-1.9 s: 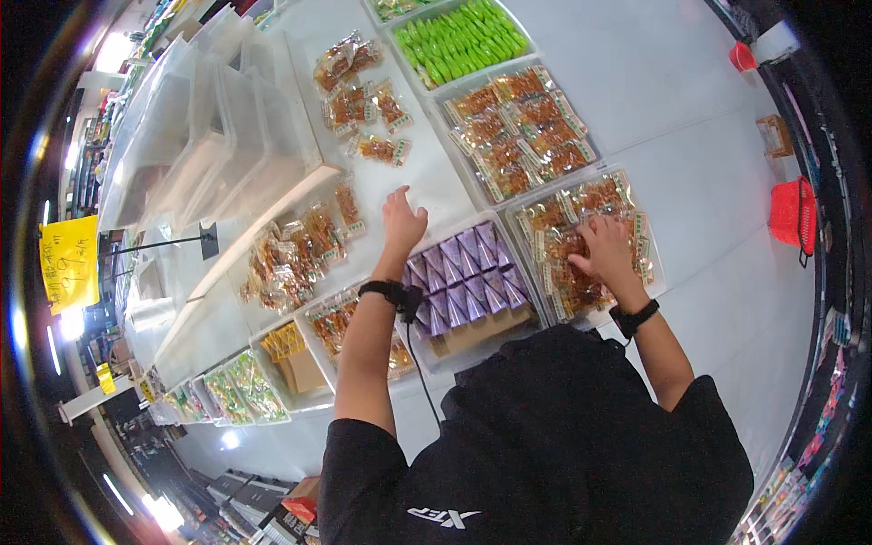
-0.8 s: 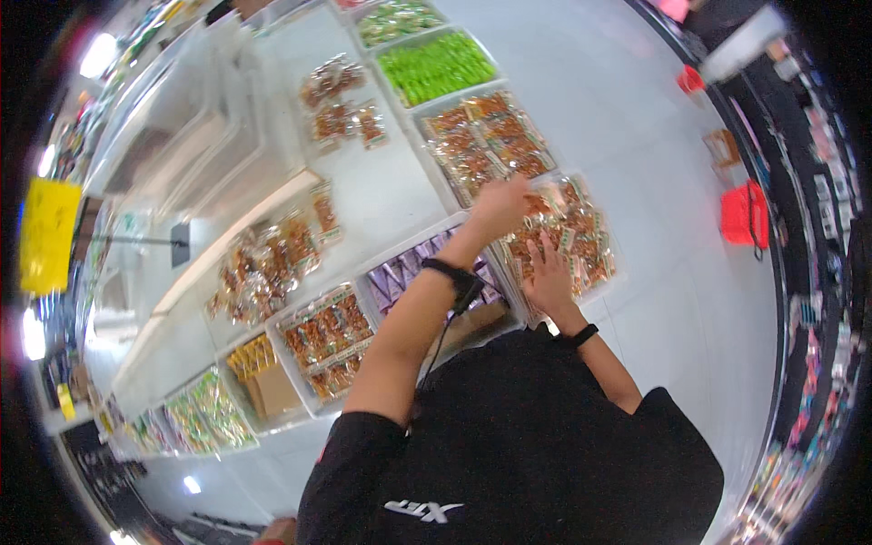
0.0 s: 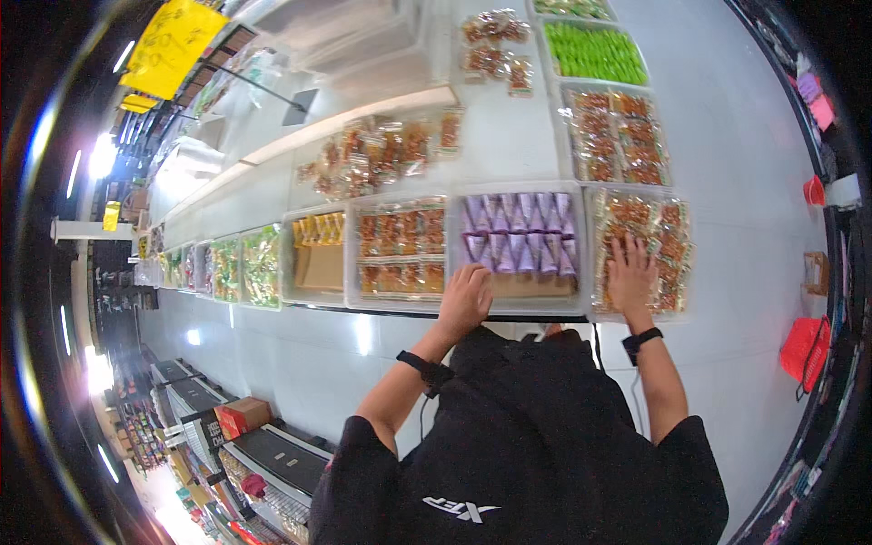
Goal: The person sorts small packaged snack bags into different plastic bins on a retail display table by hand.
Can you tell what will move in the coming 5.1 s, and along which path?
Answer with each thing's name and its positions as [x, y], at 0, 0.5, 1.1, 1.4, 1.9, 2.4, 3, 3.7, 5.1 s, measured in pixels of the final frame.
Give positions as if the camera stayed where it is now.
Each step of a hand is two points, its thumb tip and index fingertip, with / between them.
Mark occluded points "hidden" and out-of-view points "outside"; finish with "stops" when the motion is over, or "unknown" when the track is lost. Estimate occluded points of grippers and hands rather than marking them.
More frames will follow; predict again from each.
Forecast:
clear packet of orange-brown snack: hidden hidden [366, 183] [366, 183] [369, 187] [389, 203] [374, 232] stops
clear packet of orange-brown snack: hidden hidden hidden hidden hidden [380, 173] [380, 173] [395, 174] [395, 229]
left hand: [492, 289]/[492, 269] [390, 269]/[362, 245] [373, 268]/[358, 243] [375, 273]/[360, 248] [396, 285]/[385, 253] [388, 285]/[381, 248] [374, 263]/[365, 226] [395, 273]/[386, 236] [370, 349]/[370, 336]
right hand: [617, 265]/[622, 241] [523, 297]/[540, 271] [466, 288]/[459, 264] [455, 284]/[454, 261] [372, 181]/[368, 178] [403, 214]/[413, 210] [383, 191]/[401, 186] [404, 170]/[414, 170] [418, 374]/[426, 354]

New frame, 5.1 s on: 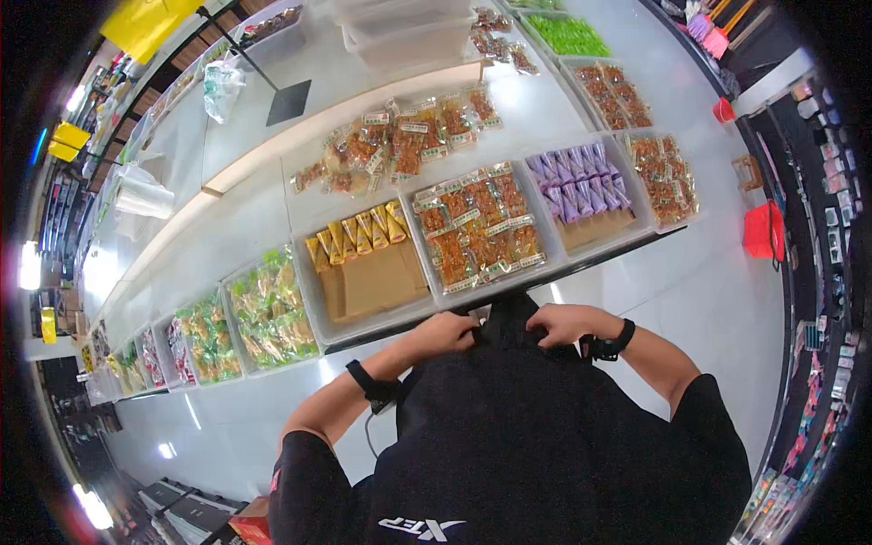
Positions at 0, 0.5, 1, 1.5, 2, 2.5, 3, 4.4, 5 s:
clear packet of orange-brown snack: [407, 153] [407, 153] [407, 153] [407, 153] [407, 153] [408, 154] [438, 151] [495, 200] [468, 206]
left hand: [476, 349]/[463, 337] [477, 360]/[474, 352] [482, 332]/[472, 331] [461, 340]/[454, 344] [422, 307]/[408, 312] [407, 196]/[392, 189] [372, 160]/[348, 156] [453, 208]/[451, 192] [459, 240]/[453, 208]
right hand: [540, 349]/[531, 330] [541, 346]/[543, 341] [558, 339]/[560, 337] [550, 333]/[550, 329] [539, 263]/[547, 267] [430, 165]/[422, 160] [435, 161]/[435, 158] [511, 212]/[516, 188] [435, 143]/[452, 133]

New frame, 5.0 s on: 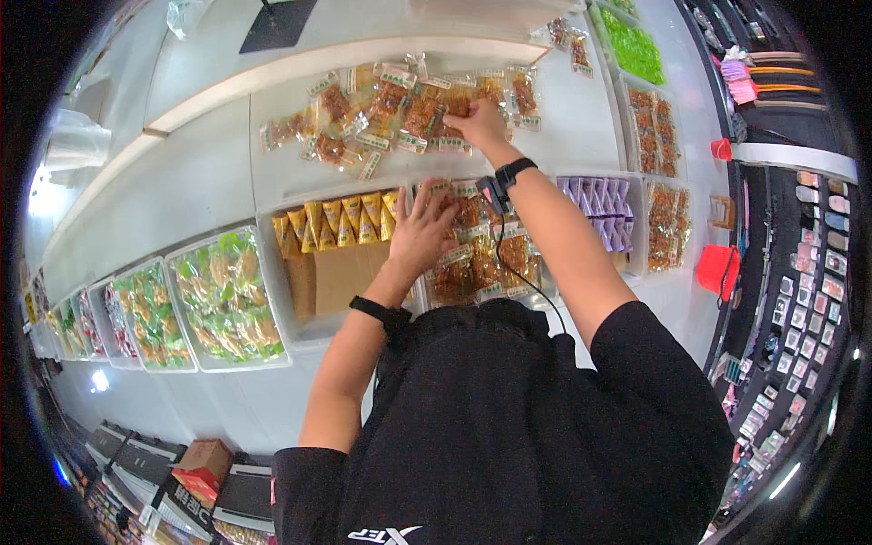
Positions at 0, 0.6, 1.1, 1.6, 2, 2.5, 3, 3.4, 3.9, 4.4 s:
clear packet of orange-brown snack: [456, 116] [451, 121] [444, 129] [460, 216] [458, 214] [469, 219] hidden hidden hidden hidden
clear packet of orange-brown snack: [487, 105] [487, 105] [487, 105] [487, 105] [487, 105] [487, 105] [512, 96] [519, 215] [506, 269] [504, 272]
left hand: [452, 244]/[454, 206] [447, 233]/[450, 204] [445, 237]/[449, 205] [440, 226]/[446, 196] [456, 231]/[452, 194] [462, 249]/[458, 202] [464, 248]/[459, 200] [458, 244]/[453, 199] [459, 241]/[453, 194] [463, 253]/[457, 205]
right hand: [447, 117]/[468, 107] [460, 121]/[444, 107] [452, 130]/[448, 122] [466, 209]/[474, 206] [463, 236]/[466, 225] [488, 116]/[503, 100] [498, 90]/[509, 93] [537, 217]/[533, 207] [511, 242]/[499, 261] [510, 266]/[546, 274]

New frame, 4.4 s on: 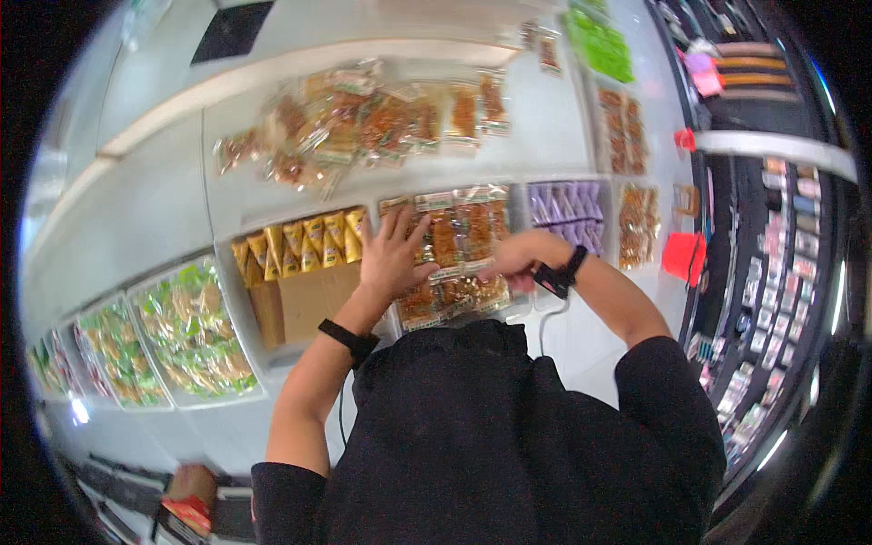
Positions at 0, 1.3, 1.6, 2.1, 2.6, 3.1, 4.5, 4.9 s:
clear packet of orange-brown snack: [463, 112] [470, 121] [461, 121] [526, 203] [501, 224] [507, 227] [507, 227] hidden
clear packet of orange-brown snack: [492, 101] [492, 101] [492, 101] [492, 101] [492, 101] [489, 96] [424, 243] hidden
left hand: [437, 265]/[430, 215] [435, 258]/[429, 208] [440, 259]/[430, 209] [434, 255]/[426, 202] [431, 252]/[422, 205] [420, 265]/[409, 227] [410, 304]/[381, 267] [415, 295]/[395, 258]
right hand: [486, 277]/[523, 284] [488, 129]/[461, 113] [472, 121]/[453, 115] [516, 196]/[523, 180] [487, 229]/[491, 205] [481, 113]/[507, 111] [418, 260]/[404, 237] [402, 176]/[388, 163]

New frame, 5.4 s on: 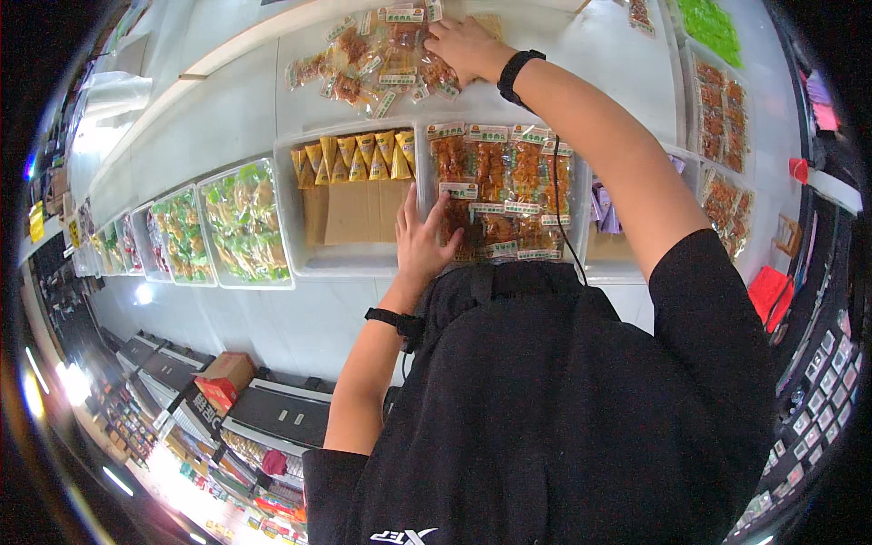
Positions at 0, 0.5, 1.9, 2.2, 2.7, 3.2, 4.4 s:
clear packet of orange-brown snack: [436, 68] [491, 178] [492, 215] [492, 215] hidden hidden hidden
clear packet of orange-brown snack: hidden [489, 68] [486, 78] [544, 209] [531, 214] [523, 217] hidden
clear packet of orange-brown snack: hidden hidden [495, 55] [495, 55] [495, 55] [493, 61] [543, 207]
left hand: [458, 231]/[447, 194] [456, 224]/[443, 187] [468, 231]/[437, 183] [473, 231]/[450, 188] [481, 237]/[482, 185] [483, 238]/[477, 193] [465, 227]/[462, 188]
right hand: [466, 70]/[434, 42] [494, 206]/[523, 182] [500, 111]/[503, 96] [551, 208]/[549, 198] [532, 193]/[546, 185] [511, 56]/[492, 36] [538, 229]/[557, 224]

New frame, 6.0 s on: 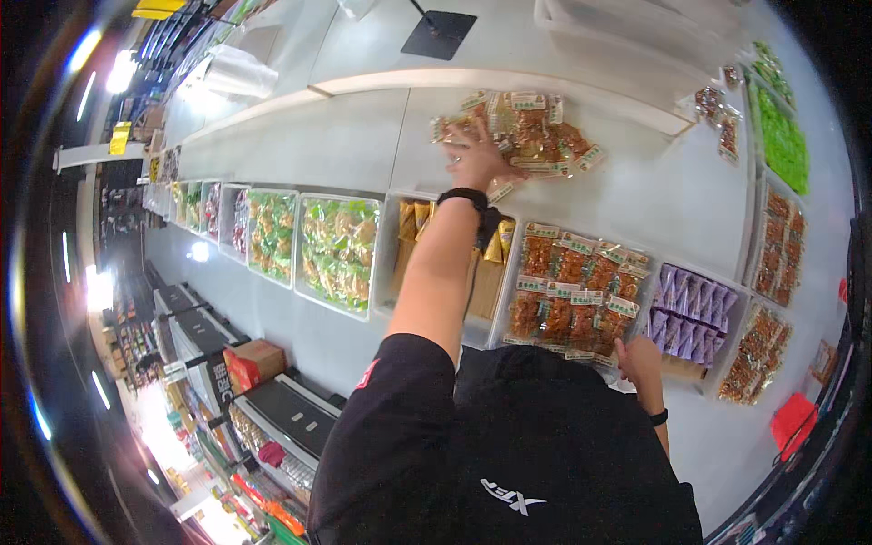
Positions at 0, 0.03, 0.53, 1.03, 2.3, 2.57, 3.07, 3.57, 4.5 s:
bunch of clear orange-brown snack packets: [518, 136] [518, 137] [603, 145] [679, 181] stops
left hand: [516, 173]/[466, 122] [520, 171]/[471, 123] [646, 200]/[616, 142] [588, 294]/[595, 253] [669, 425]/[680, 410] [716, 409]/[737, 388] [743, 354]/[751, 325] [756, 345]/[758, 321] [769, 256]/[757, 245]
right hand: [618, 338]/[626, 363] [617, 337]/[625, 363] [615, 340]/[626, 364] [623, 326]/[631, 347] [628, 438]/[622, 441] [646, 456]/[641, 454] [679, 476]/[674, 476] [766, 422]/[764, 421] [767, 230]/[761, 214]

